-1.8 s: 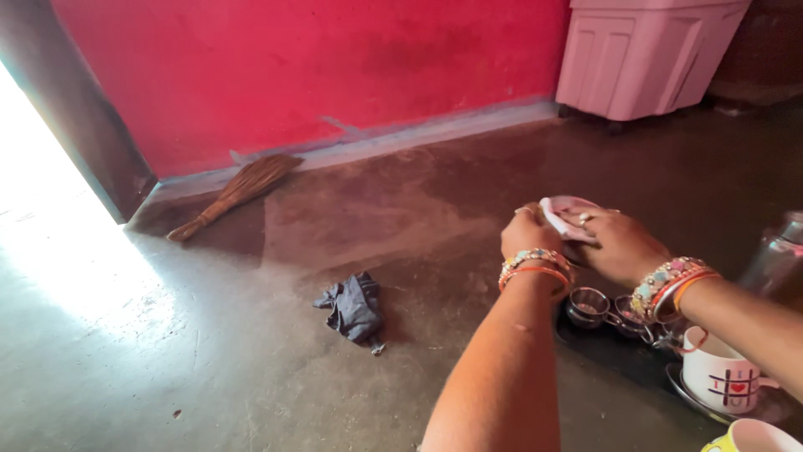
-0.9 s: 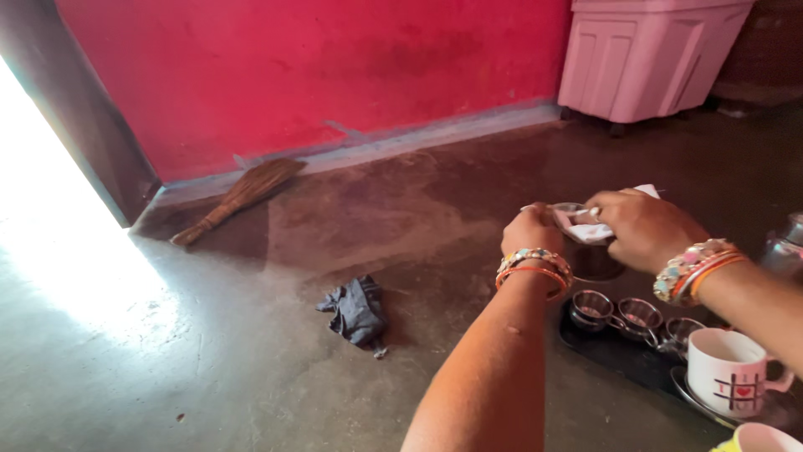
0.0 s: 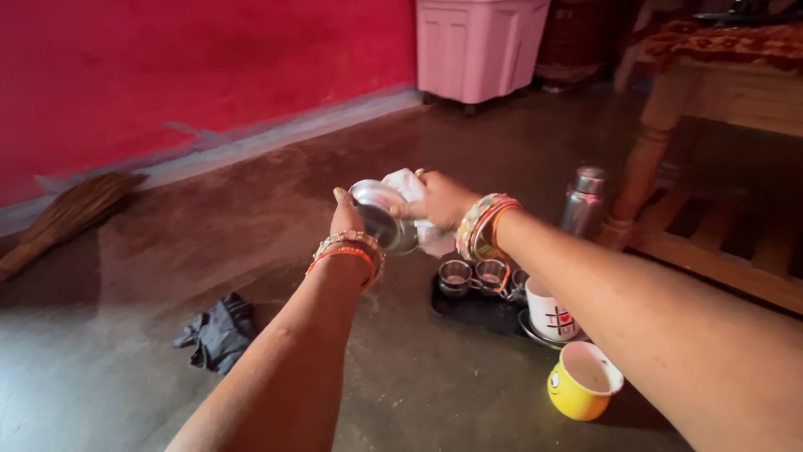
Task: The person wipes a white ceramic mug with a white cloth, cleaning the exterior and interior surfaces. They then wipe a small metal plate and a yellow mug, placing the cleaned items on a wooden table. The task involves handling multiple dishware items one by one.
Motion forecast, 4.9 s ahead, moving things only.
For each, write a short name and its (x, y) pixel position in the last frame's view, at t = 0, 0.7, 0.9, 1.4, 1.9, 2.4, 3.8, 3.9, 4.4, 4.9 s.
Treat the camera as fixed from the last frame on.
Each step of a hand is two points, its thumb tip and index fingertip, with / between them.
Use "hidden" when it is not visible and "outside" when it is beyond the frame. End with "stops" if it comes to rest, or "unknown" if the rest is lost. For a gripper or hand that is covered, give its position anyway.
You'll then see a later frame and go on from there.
small steel plate: (381, 216) (413, 188) (457, 190) (454, 179) (430, 143) (448, 178) (462, 170) (461, 166) (453, 179) (447, 176)
white cloth: (409, 195) (419, 154) (466, 127) (462, 117) (453, 114) (452, 125) (468, 111) (494, 98) (453, 125) (465, 123)
left hand: (345, 194)/(365, 206) (411, 167)/(421, 152) (445, 170)/(455, 163) (441, 156)/(450, 153) (420, 132)/(433, 125) (437, 153)/(451, 144) (422, 140)/(430, 161) (409, 146)/(430, 163) (418, 146)/(405, 168) (414, 150)/(396, 177)
right hand: (391, 216)/(390, 201) (420, 165)/(427, 143) (453, 123)/(464, 136) (444, 114)/(456, 115) (443, 118)/(451, 87) (450, 129)/(451, 105) (456, 108)/(466, 111) (481, 92)/(486, 111) (445, 119)/(459, 121) (454, 114)/(463, 128)

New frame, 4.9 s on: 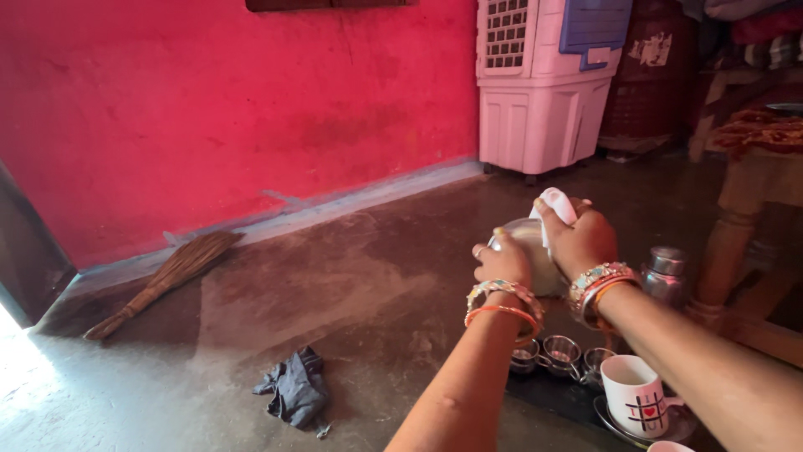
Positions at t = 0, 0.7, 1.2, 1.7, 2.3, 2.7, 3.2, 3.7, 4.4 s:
small steel plate: (531, 254) (508, 226) (525, 250) (504, 259) (514, 264) (506, 264) (494, 266) (517, 261) (521, 261)
white cloth: (553, 208) (561, 208) (549, 223) (531, 266) (530, 259) (533, 279) (519, 276) (529, 240) (535, 256)
left hand: (499, 228)/(479, 250) (463, 224)/(505, 253) (497, 195)/(544, 210) (468, 217)/(509, 234) (489, 217)/(516, 235) (481, 220)/(503, 232) (480, 227)/(503, 242) (505, 235)/(513, 243) (511, 227)/(531, 233)
right hand: (543, 201)/(550, 212) (546, 199)/(547, 217) (532, 220)/(536, 238) (523, 270)/(530, 262) (528, 260)/(530, 252) (533, 274)/(525, 274) (519, 278)/(510, 281) (535, 232)/(542, 228) (537, 243)/(555, 221)

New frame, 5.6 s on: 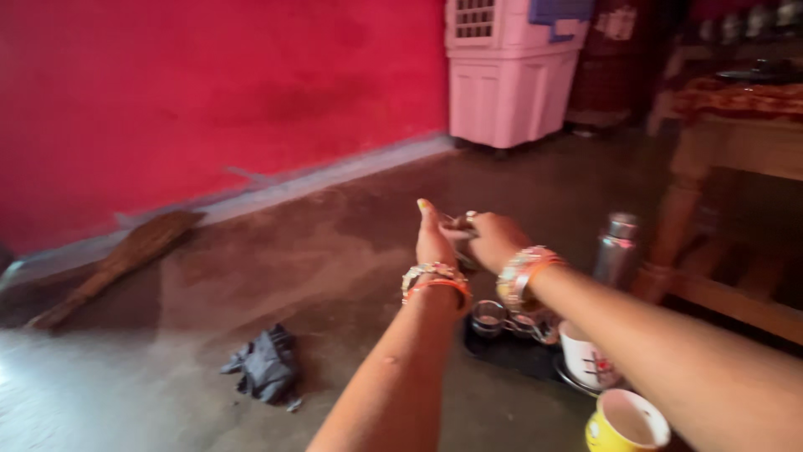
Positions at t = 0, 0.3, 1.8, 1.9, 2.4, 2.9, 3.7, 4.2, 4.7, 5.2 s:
small steel plate: (453, 239) (439, 242) (511, 233) (496, 228) (507, 220) (494, 183) (485, 211) (460, 230) (452, 229) (451, 228)
white cloth: (458, 231) (446, 237) (531, 192) (507, 191) (522, 179) (517, 177) (508, 213) (488, 241) stops
left hand: (420, 201)/(453, 220) (405, 214)/(438, 225) (492, 220)/(502, 212) (484, 218)/(495, 210) (494, 215)/(501, 208) (478, 195)/(488, 184) (489, 162)/(445, 203) (434, 175)/(435, 189) (431, 189)/(451, 205) (428, 189)/(457, 204)
right hand: (457, 240)/(454, 227) (447, 254)/(433, 245) (508, 189)/(520, 187) (499, 192)/(505, 187) (510, 173)/(513, 169) (511, 181)/(523, 162) (506, 172)/(499, 195) (462, 223)/(460, 224) (461, 247)/(457, 244) (470, 248)/(457, 240)

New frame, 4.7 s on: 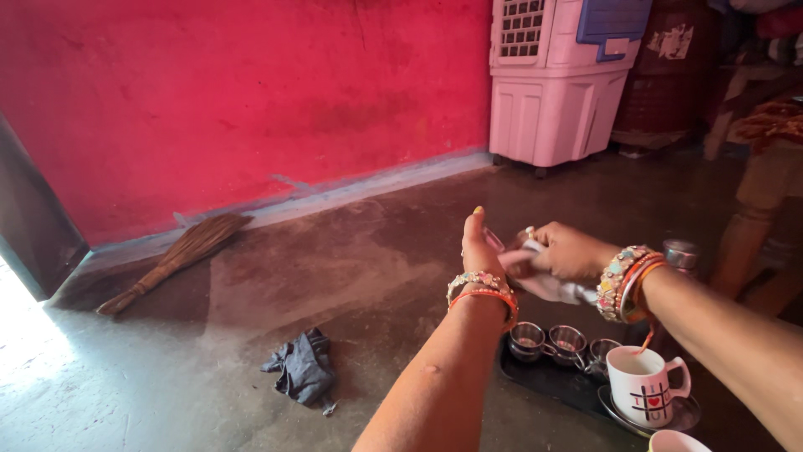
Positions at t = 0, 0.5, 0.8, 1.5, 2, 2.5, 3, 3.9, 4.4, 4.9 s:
small steel plate: (501, 251) (500, 250) (523, 274) (514, 256) (497, 270) (515, 268) (481, 234) (567, 248) (546, 257) (559, 249)
white cloth: (540, 274) (536, 272) (528, 262) (525, 259) (520, 285) (516, 258) (534, 291) (565, 203) (518, 223) (548, 208)
left hand: (482, 210)/(501, 226) (480, 210)/(507, 226) (501, 216)/(532, 237) (491, 209)/(524, 229) (481, 222)/(496, 239) (501, 222)/(518, 237) (454, 201)/(447, 228) (559, 238)/(566, 228) (539, 239)/(544, 236) (553, 238)/(563, 221)
right hand: (511, 271)/(507, 267) (520, 272)/(506, 262) (537, 269)/(531, 256) (526, 253)/(520, 239) (528, 294)/(521, 283) (520, 265)/(524, 253) (503, 261)/(496, 266) (573, 219)/(574, 200) (535, 217)/(527, 208) (559, 217)/(552, 194)

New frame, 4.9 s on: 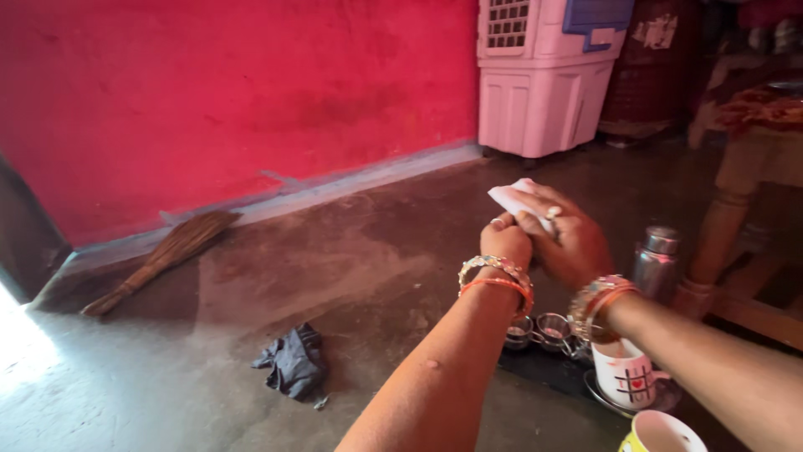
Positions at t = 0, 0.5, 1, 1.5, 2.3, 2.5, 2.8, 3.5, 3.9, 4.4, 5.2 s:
small steel plate: (531, 239) (525, 205) (553, 229) (524, 247) (470, 253) (486, 257) (476, 250) (481, 271) (454, 266) (465, 271) (459, 277)
white cloth: (516, 198) (559, 190) (603, 204) (543, 224) (491, 261) (491, 259) (503, 272) (505, 284) (468, 276) (479, 278) (502, 253)
left hand: (524, 227)/(533, 211) (518, 207)/(520, 195) (510, 226)/(519, 222) (504, 197)/(482, 246) (448, 211)/(452, 221) (456, 207)/(468, 223) (454, 216)/(475, 236) (454, 244)/(457, 250) (435, 247)/(439, 258) (445, 254)/(449, 270) (444, 257)/(435, 262)
right hand: (527, 207)/(519, 185) (557, 192)/(554, 179) (610, 203)/(604, 207) (546, 195)/(531, 223) (496, 263)/(481, 258) (504, 263)/(503, 254) (493, 259)/(480, 256) (511, 292)/(501, 283) (462, 293)/(451, 277) (475, 287)/(462, 277) (492, 286)/(482, 273)

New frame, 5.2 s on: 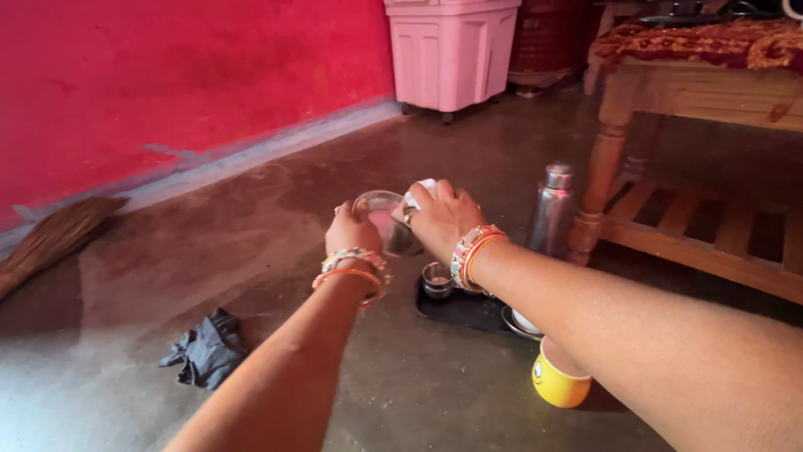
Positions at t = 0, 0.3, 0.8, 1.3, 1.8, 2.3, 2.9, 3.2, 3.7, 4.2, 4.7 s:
small steel plate: (384, 223) (373, 227) (387, 219) (411, 220) (428, 210) (414, 217) (429, 199) (413, 213) (427, 198) (422, 202) (414, 199)
white cloth: (420, 192) (399, 230) (406, 249) (439, 222) (449, 205) (433, 206) (460, 191) (436, 202) (456, 189) (451, 189) (437, 186)
left hand: (366, 204)/(359, 210) (363, 233)/(340, 225) (393, 238)/(373, 241) (385, 214)/(383, 224) (410, 223)/(408, 232) (412, 253)/(405, 254) (405, 214)/(405, 235) (415, 239)/(414, 245) (410, 215)/(411, 229) (409, 227)/(405, 231) (390, 206)/(393, 222)
right hand: (412, 226)/(403, 215) (398, 245)/(399, 239) (409, 272)/(405, 251) (446, 250)/(426, 238) (451, 245)/(434, 232) (433, 246)/(416, 232) (459, 231)/(442, 226) (429, 246)/(415, 225) (450, 229)/(434, 220) (455, 230)/(427, 216) (437, 232)/(414, 214)

